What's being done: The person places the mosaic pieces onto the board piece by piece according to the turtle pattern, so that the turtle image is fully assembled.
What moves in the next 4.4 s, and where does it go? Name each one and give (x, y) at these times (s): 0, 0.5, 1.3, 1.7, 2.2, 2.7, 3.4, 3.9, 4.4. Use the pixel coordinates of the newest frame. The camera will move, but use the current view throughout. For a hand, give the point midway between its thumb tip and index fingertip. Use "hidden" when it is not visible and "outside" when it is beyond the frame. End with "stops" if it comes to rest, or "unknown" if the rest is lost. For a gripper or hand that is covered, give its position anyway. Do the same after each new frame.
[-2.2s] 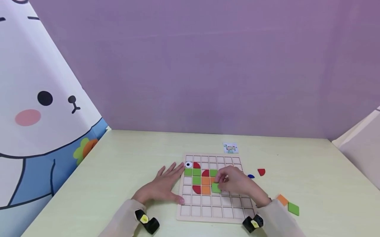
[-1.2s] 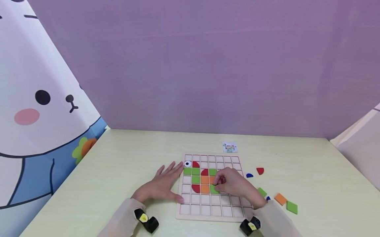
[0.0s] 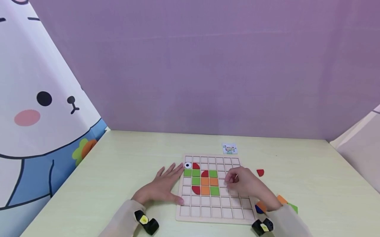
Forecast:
right hand: (225, 185) (243, 185) (264, 191) (264, 194) (261, 195) (259, 197) (260, 204) (259, 209) (256, 204)

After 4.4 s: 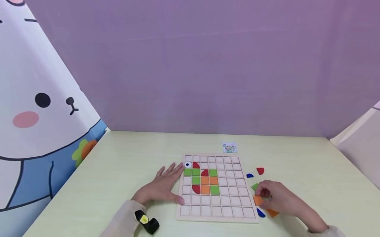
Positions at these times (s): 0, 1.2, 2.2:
orange square tile: (258, 200) (244, 180) (224, 172)
right hand: (256, 203) (241, 180) (221, 170)

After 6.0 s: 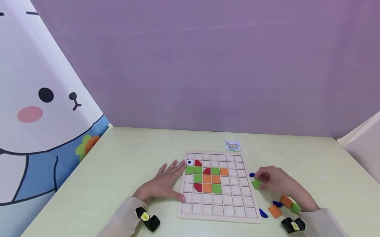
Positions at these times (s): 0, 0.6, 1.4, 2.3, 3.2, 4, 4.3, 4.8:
green square tile: (257, 184) (257, 184) (255, 181) (240, 177) (227, 177) (225, 180) stops
right hand: (256, 186) (258, 186) (256, 182) (239, 176) (227, 176) (224, 178) stops

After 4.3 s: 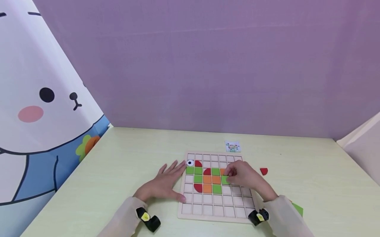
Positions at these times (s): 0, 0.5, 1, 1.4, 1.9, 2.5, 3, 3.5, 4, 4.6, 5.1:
orange square tile: (286, 202) (286, 202) (286, 202) (286, 202) (286, 202) (286, 202) (286, 202) (277, 197) (264, 189) (257, 185) (254, 183)
green square tile: (299, 209) (299, 209) (299, 209) (299, 209) (299, 209) (299, 209) (299, 209) (291, 209) (278, 200) (269, 194) (268, 193)
blue semicircle tile: (277, 205) (277, 205) (277, 205) (277, 205) (277, 205) (277, 205) (277, 205) (274, 202) (270, 203) stops
right hand: (225, 179) (224, 179) (233, 177) (246, 177) (266, 181) (283, 192) (285, 202) (277, 199) (265, 192) (257, 187) (253, 184)

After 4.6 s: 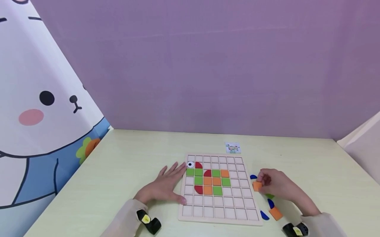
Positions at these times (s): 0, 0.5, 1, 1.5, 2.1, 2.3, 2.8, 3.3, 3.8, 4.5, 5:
orange square tile: (258, 186) (255, 184) (245, 182) (231, 185) (227, 190) stops
right hand: (258, 188) (253, 185) (243, 182) (230, 183) (226, 188) (226, 189) (225, 190) (226, 189) (230, 186) (252, 187) (265, 192)

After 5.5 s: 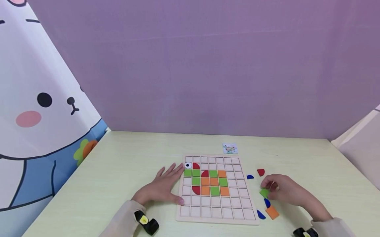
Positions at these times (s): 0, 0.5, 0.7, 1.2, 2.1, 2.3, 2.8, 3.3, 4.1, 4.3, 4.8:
orange square tile: (272, 213) (272, 213) (272, 213) (271, 212) (276, 215) (276, 214) (276, 214) (273, 215) (268, 210) (264, 207) (247, 192)
right hand: (264, 194) (265, 196) (266, 198) (270, 206) (267, 208) (269, 211) (272, 215) (271, 217) (266, 213) (261, 209) (243, 194)

